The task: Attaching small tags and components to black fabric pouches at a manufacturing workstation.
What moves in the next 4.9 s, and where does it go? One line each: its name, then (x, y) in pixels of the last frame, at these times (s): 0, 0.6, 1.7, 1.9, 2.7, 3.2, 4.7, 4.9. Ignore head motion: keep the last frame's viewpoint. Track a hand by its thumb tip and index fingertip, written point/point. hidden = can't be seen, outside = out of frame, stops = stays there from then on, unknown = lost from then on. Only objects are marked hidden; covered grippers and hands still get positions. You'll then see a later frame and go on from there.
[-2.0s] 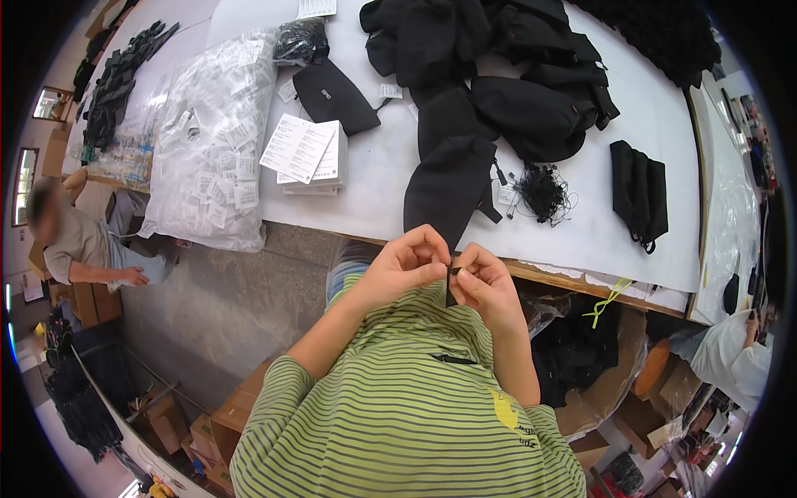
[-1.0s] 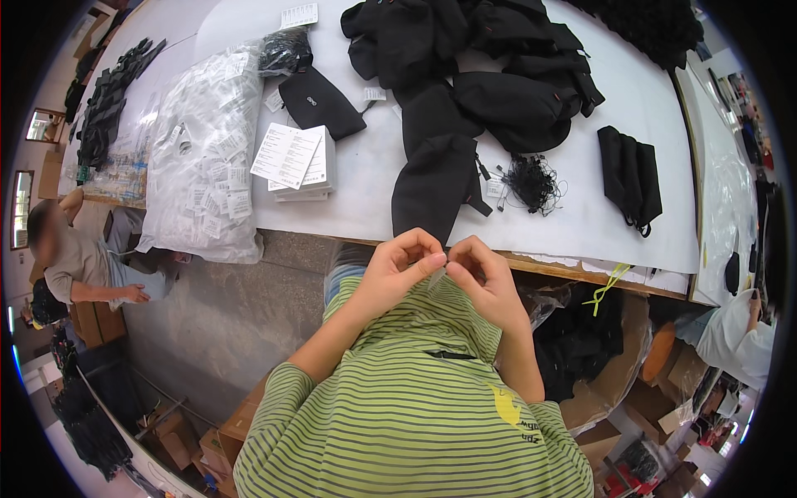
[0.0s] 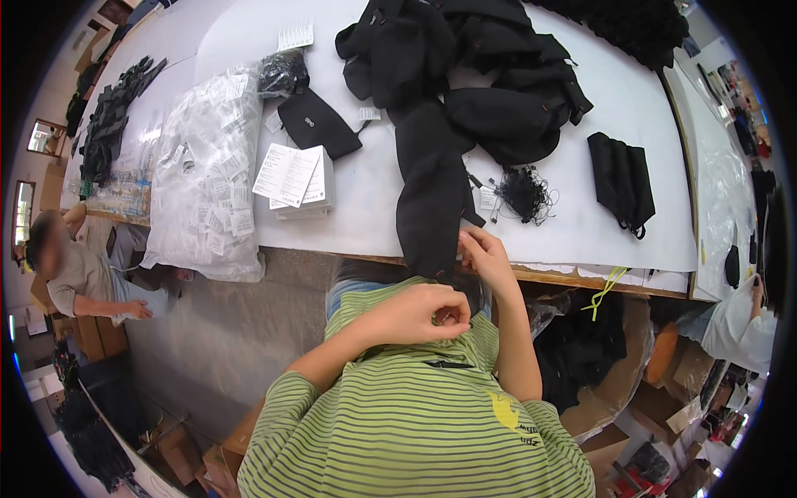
black zippered fabric pouch: (430, 218) (445, 227) (417, 250) (400, 259) (434, 324) (432, 328) (463, 294) (469, 286)
black and white hang tag: hidden (483, 307) (504, 277) (536, 271) (532, 218) (503, 244) hidden hidden
black tag string: hidden hidden (483, 254) (495, 254) (514, 283) (504, 293) hidden hidden
left hand: (465, 329)/(459, 322) (414, 251)/(429, 244) (393, 264)/(391, 247) (379, 267)/(375, 254) (410, 344)/(406, 331) (409, 345)/(402, 332) (484, 203)/(487, 193) (483, 206)/(486, 194)
right hand: (460, 234)/(454, 234) (471, 241)/(474, 233) (480, 301)/(482, 260) (518, 279)/(524, 262) (533, 218)/(512, 210) (519, 228)/(491, 224) (477, 324)/(491, 314) (481, 318)/(494, 305)

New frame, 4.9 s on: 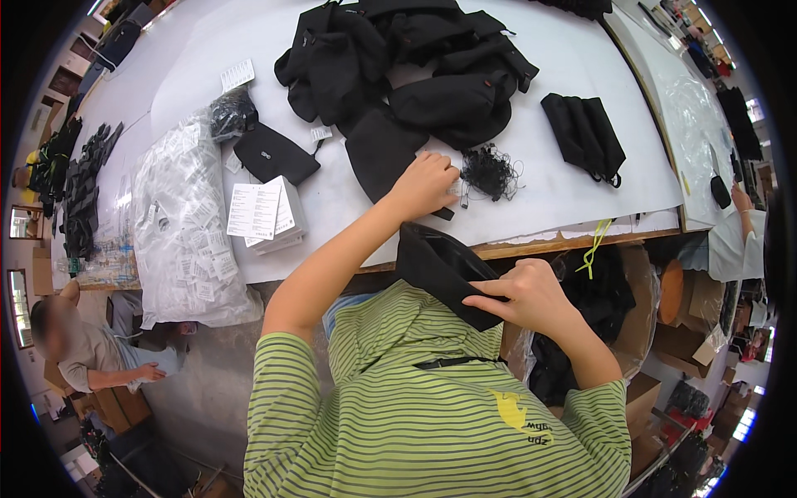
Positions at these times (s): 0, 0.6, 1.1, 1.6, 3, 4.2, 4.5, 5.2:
black zippered fabric pouch: (448, 275) (437, 249) (396, 203) (397, 187) (400, 214) (403, 222) (387, 213) (380, 214)
small white desiccant packet: (458, 189) (437, 172) hidden hidden hidden hidden hidden hidden
left hand: (451, 195)/(452, 182) (420, 176)/(416, 162) (407, 233)/(391, 197) (410, 216)/(408, 201) (404, 213)/(423, 217) (415, 219)/(419, 210) (385, 205)/(407, 212) (373, 205)/(393, 204)
right hand: (471, 304)/(481, 288) (474, 283)/(475, 267) (445, 260)/(454, 244) (493, 236)/(472, 237) (438, 279)/(444, 272) (434, 265)/(436, 255) (426, 286)/(432, 275) (425, 285)/(431, 275)

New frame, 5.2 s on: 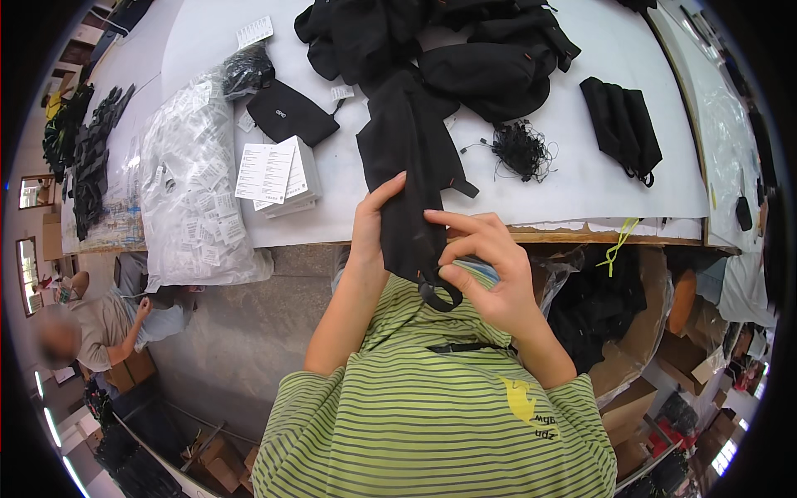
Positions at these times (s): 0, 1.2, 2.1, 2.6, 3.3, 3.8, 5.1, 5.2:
black zippered fabric pouch: (405, 193) (461, 209) (663, 126) (662, 135) stops
black and white hang tag: (258, 172) (258, 172) (260, 175) (254, 172) (367, 207) (401, 225) (434, 238) (434, 241)
black tag string: hidden hidden hidden hidden (582, 138) (585, 104) (496, 199) (460, 214)
left hand: (394, 174)/(416, 175) (409, 220)/(382, 155) (258, 182)/(232, 168) (253, 176)/(235, 169) (347, 206)/(336, 190) (428, 252)/(394, 197) (446, 240)/(435, 232) (445, 240)/(437, 227)
right hand: (444, 269)/(452, 259) (493, 234)/(490, 195) (655, 169)/(663, 151) (577, 174)/(582, 166) (614, 125)/(614, 121) (630, 83)/(636, 65) (457, 225)/(464, 209) (458, 224)/(467, 204)

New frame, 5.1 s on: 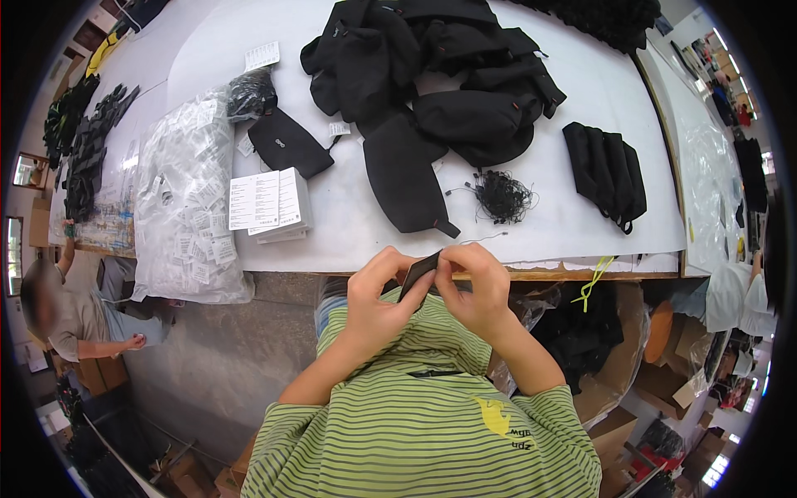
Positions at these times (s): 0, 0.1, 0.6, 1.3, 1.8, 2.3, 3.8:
black zippered fabric pouch: (405, 177) (405, 177) (405, 177) (395, 175) (378, 186) (381, 187) (387, 197)
black and white hang tag: (418, 274) (418, 277) (426, 300) (457, 248) (422, 235) (424, 238) (433, 254)
black tag string: (477, 240) (443, 254) (439, 274) (468, 232) (404, 251) (413, 253) (427, 260)
left hand: (429, 276)/(419, 268) (428, 277)/(421, 264) (430, 277)/(431, 275) (419, 240)/(412, 232) (398, 251)/(393, 239) (401, 257)/(400, 249) (427, 265)/(424, 260)
right hand: (440, 262)/(448, 249) (441, 262)/(450, 244) (447, 279)/(449, 273) (466, 252)/(468, 248) (412, 257)/(409, 249) (420, 257)/(419, 250) (443, 251)/(443, 256)

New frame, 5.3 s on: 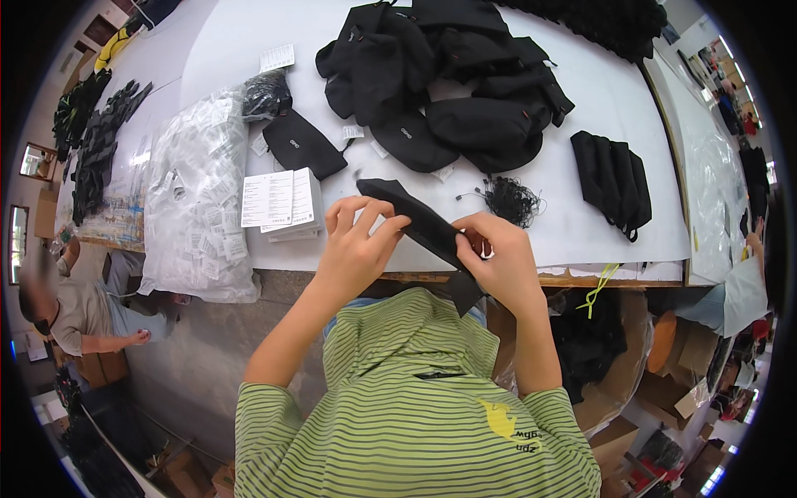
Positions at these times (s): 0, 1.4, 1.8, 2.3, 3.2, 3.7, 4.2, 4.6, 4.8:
black zippered fabric pouch: (426, 232) (392, 262) (388, 285) (439, 331) (426, 333) (464, 292) (475, 227) (435, 219) (434, 218)
black and white hang tag: (464, 291) (510, 268) (538, 253) (549, 232) hidden hidden hidden hidden hidden
black tag string: hidden (474, 247) (488, 253) (526, 286) hidden hidden hidden hidden hidden
small white desiccant packet: (443, 172) (443, 172) (443, 172) (443, 172) (443, 172) (459, 165) hidden hidden hidden
left hand: (391, 237)/(403, 222) (375, 277)/(360, 269) (374, 295)/(362, 284) (418, 348)/(409, 328) (439, 207)/(449, 190) (454, 166)/(457, 161) (446, 225)/(412, 172) (445, 237)/(446, 216) (443, 235)/(439, 214)
right hand: (461, 243)/(459, 230) (504, 269)/(507, 265) (534, 264)/(538, 255) (558, 217)/(544, 225) (451, 352)/(463, 334) (488, 327)/(498, 314) (492, 271)/(508, 262) (481, 254)/(490, 262) (524, 243)/(510, 265)

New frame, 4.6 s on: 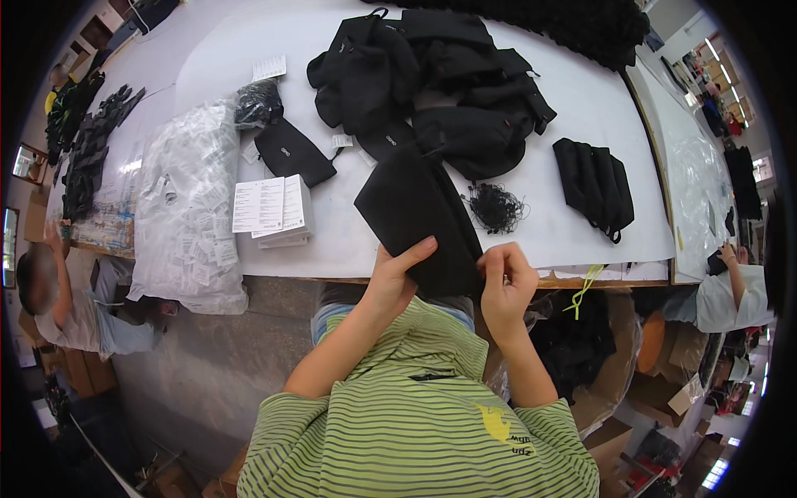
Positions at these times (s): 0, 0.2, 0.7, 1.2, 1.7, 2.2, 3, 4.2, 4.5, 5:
black zippered fabric pouch: (421, 222) (420, 221) (445, 256) (402, 225) (425, 215) (487, 217) (437, 260) (645, 190) (633, 193) (636, 199)
left hand: (431, 239)/(431, 220) (429, 237)/(425, 218) (445, 263)/(443, 248) (402, 222)/(412, 218) (424, 255)/(428, 230) outside (406, 294)/(415, 227) (238, 199)/(212, 187) (252, 205)/(228, 193) (254, 202)/(225, 191)
right hand: (466, 254)/(475, 263) (507, 243)/(495, 265) (508, 210)/(513, 192) (452, 286)/(453, 275) (454, 282)/(457, 231) (496, 256)/(488, 251) (485, 278)/(482, 262) (644, 222)/(657, 205) (628, 221)/(644, 201) (519, 197)/(526, 200)

